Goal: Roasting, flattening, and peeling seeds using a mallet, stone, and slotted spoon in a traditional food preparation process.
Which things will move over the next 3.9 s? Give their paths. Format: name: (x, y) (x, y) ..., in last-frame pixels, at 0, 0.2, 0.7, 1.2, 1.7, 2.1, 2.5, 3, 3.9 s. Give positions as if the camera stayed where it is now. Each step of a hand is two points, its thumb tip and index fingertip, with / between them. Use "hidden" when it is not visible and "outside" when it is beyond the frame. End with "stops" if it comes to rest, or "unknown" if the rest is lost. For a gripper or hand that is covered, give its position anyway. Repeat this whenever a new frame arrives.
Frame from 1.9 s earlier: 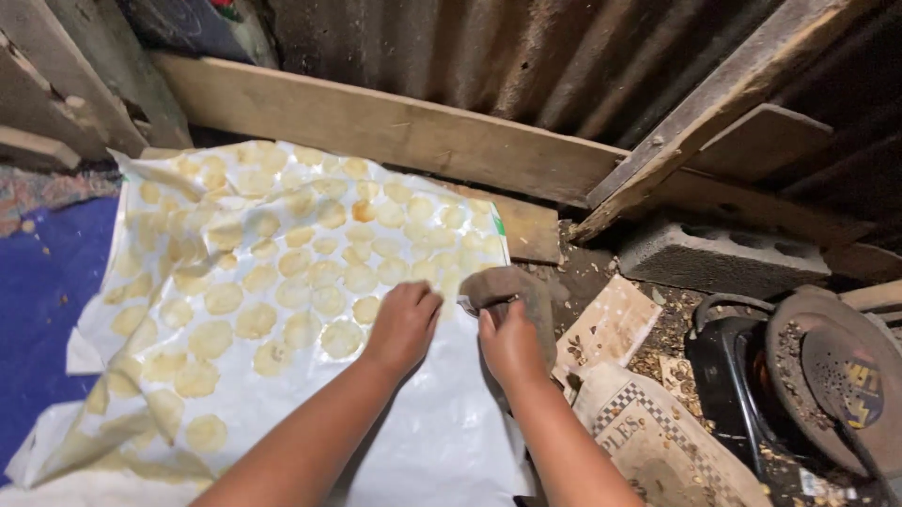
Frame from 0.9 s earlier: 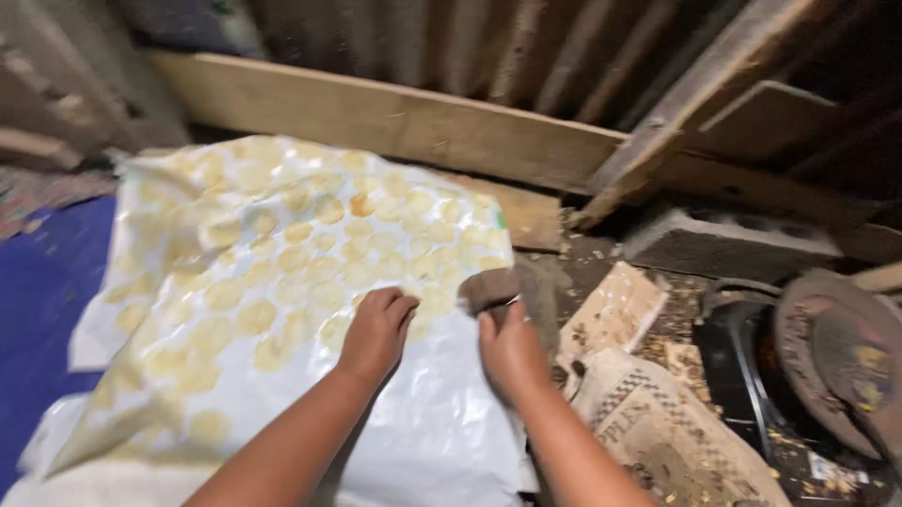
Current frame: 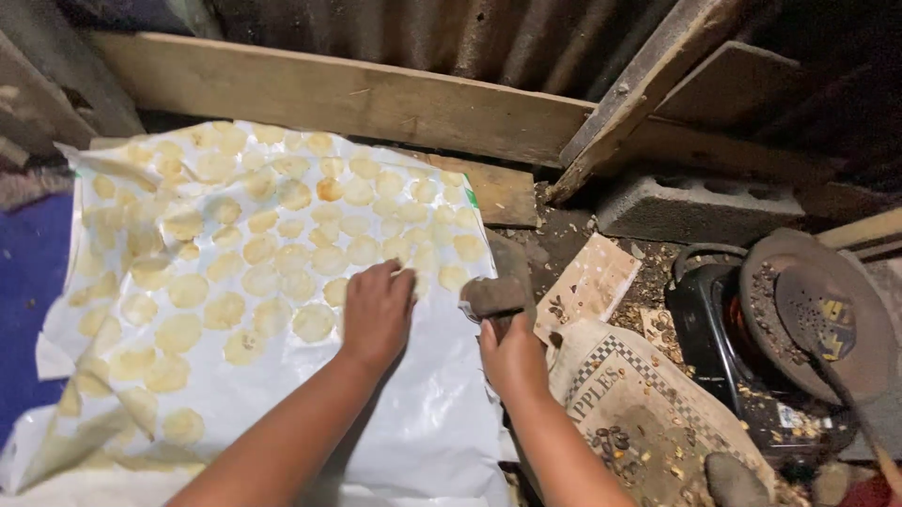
metal-headed mallet with brown handle: (496, 300) (497, 303) (634, 263) (501, 294) (464, 300) (491, 281) (452, 316) (470, 283) (423, 312)
left hand: (418, 301)/(417, 283) (372, 303)/(374, 295) (473, 306)/(476, 278) (388, 304)/(394, 294) (402, 306)/(396, 288) (413, 316)/(414, 305) (410, 308)/(401, 285) (415, 325)/(405, 318) (339, 306)/(306, 276)
right hand: (492, 328)/(524, 328) (488, 331)/(523, 323) (574, 288)/(560, 324) (492, 324)/(521, 319) (470, 331)/(502, 326) (489, 309)/(513, 318) (472, 339)/(503, 327) (489, 315)/(502, 312) (452, 331)/(486, 317)

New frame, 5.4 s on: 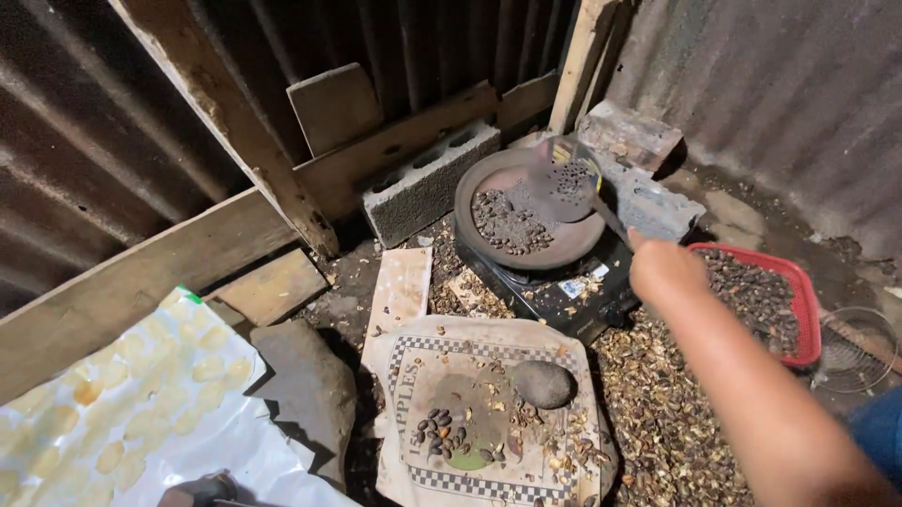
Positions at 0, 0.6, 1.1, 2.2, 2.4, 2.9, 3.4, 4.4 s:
slotted spoon with wooden handle: (592, 200) (560, 211) (575, 196) (538, 240) stops
round grey hand stone: (541, 383) (541, 383) (541, 383) (528, 388) (514, 400) (519, 411) (510, 398) (500, 385)
right hand: (628, 263)/(624, 249) (585, 262)/(582, 246) (610, 261)/(608, 242) (534, 404)/(526, 368) (516, 415)/(503, 379) (515, 422)/(509, 388) (511, 418)/(504, 389) (498, 405)/(494, 374)

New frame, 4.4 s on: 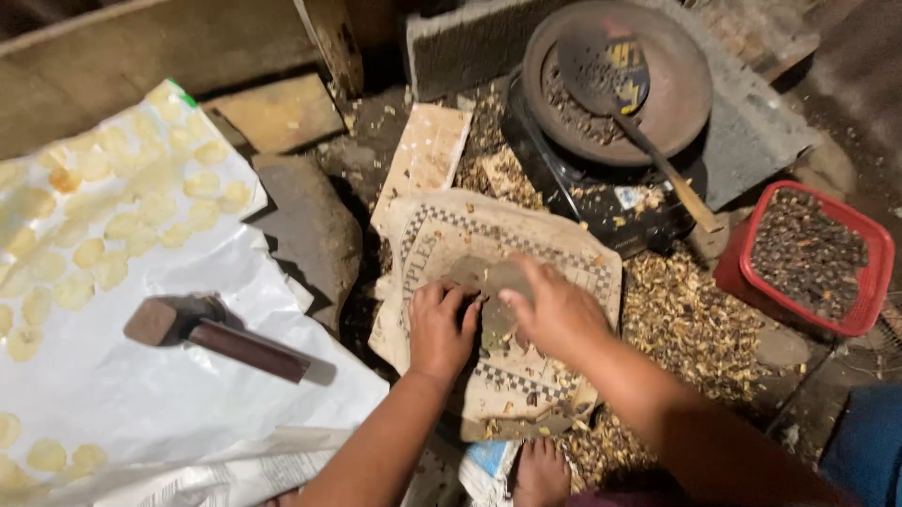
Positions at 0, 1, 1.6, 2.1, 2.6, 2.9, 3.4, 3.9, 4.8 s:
round grey hand stone: (513, 283) (527, 298) (514, 280) (499, 288) (504, 300) (494, 292) (502, 288) (492, 285) (500, 284)
right hand: (505, 302)/(508, 271) (522, 310)/(528, 286) (508, 309)/(501, 281) (501, 310)/(495, 277) (504, 321)/(497, 293) (496, 310)/(487, 278) (501, 316)/(497, 282) (490, 307)/(491, 277) (504, 304)/(502, 270)

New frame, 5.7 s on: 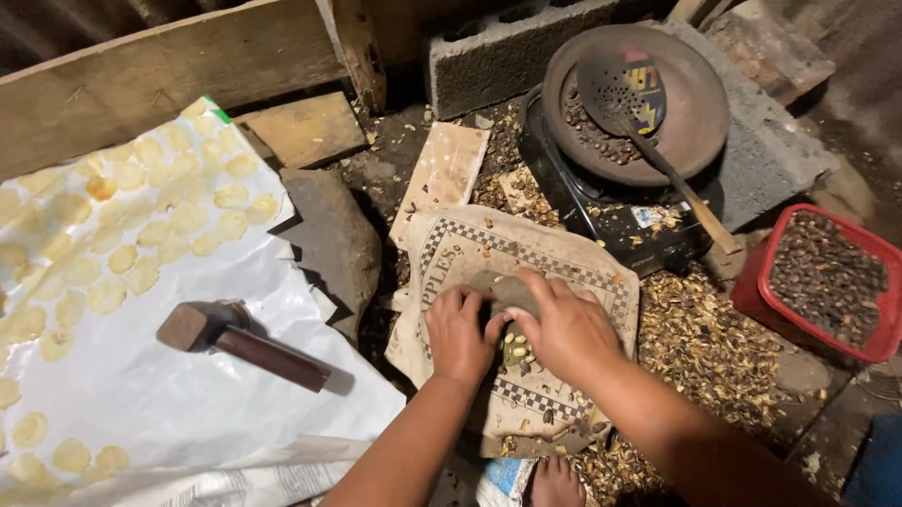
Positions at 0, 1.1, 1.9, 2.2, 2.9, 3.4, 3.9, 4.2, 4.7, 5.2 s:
round grey hand stone: (517, 296) (511, 291) (519, 302) (501, 298) (500, 287) (513, 283) (496, 294) (518, 310) (509, 291) (572, 293)
left hand: (503, 319)/(486, 306) (483, 322)/(484, 305) (487, 314)/(485, 300) (480, 315)/(480, 299) (472, 326)/(473, 311) (488, 309)/(474, 266) (462, 358)/(471, 331) (480, 309)/(477, 278) (488, 319)/(482, 297) (499, 358)/(497, 343)
right hand: (518, 317)/(518, 282) (512, 314)/(514, 279) (516, 320)/(522, 292) (498, 316)/(500, 284) (496, 300)/(499, 268) (504, 306)/(509, 272) (498, 309)/(500, 272) (516, 324)/(515, 291) (510, 306)/(511, 273) (563, 299)/(576, 268)

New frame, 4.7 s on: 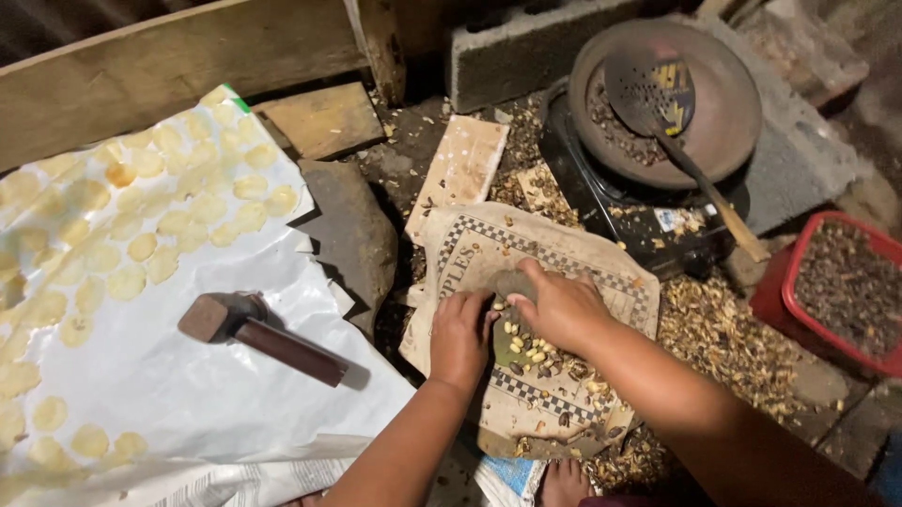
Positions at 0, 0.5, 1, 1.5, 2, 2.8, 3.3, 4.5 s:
round grey hand stone: (517, 287) (582, 288) (527, 288) (550, 289) (531, 283) (599, 311) stops
handful of pale seed kernels: (526, 345) (526, 345) (526, 345) (526, 345) (526, 345) (526, 345) (506, 343) (530, 347)
left hand: (497, 315)/(491, 292) (507, 354)/(506, 339) (502, 300)/(501, 287) (522, 307)/(511, 299) (504, 306)/(498, 292) outside outside/(516, 496) (507, 366)/(517, 353)
right hand: (519, 301)/(521, 269) (573, 295)/(585, 265) (530, 308)/(529, 271) (541, 301)/(554, 273) (532, 290)/(525, 259) (530, 299)/(515, 289) (513, 325)/(501, 319) (536, 353)/(535, 353)

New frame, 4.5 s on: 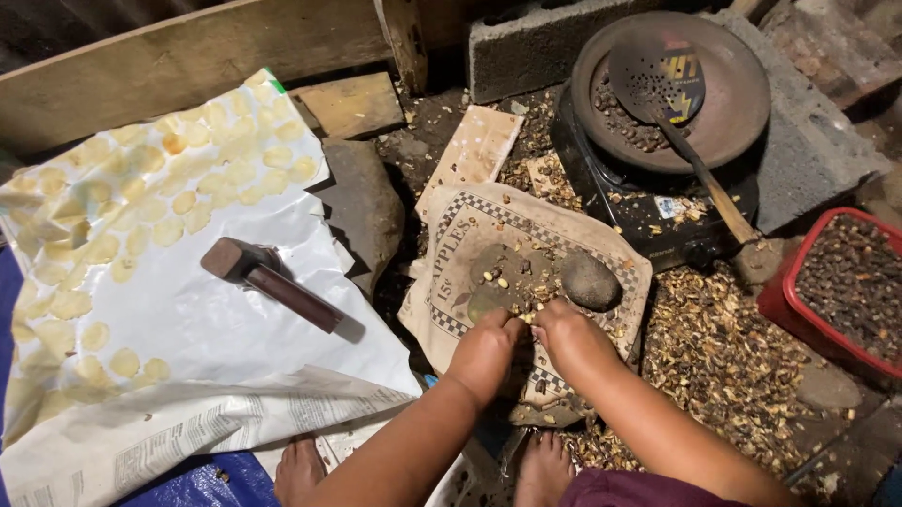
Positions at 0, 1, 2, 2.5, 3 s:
left hand: (509, 340)/(520, 329) (488, 329)/(503, 315) (511, 323)/(513, 328) (521, 338)/(522, 328) (514, 332)/(518, 320)
right hand: (540, 332)/(539, 332) (539, 314)/(537, 308) (516, 331)/(527, 338) (524, 321)/(532, 338) (531, 322)/(533, 332)

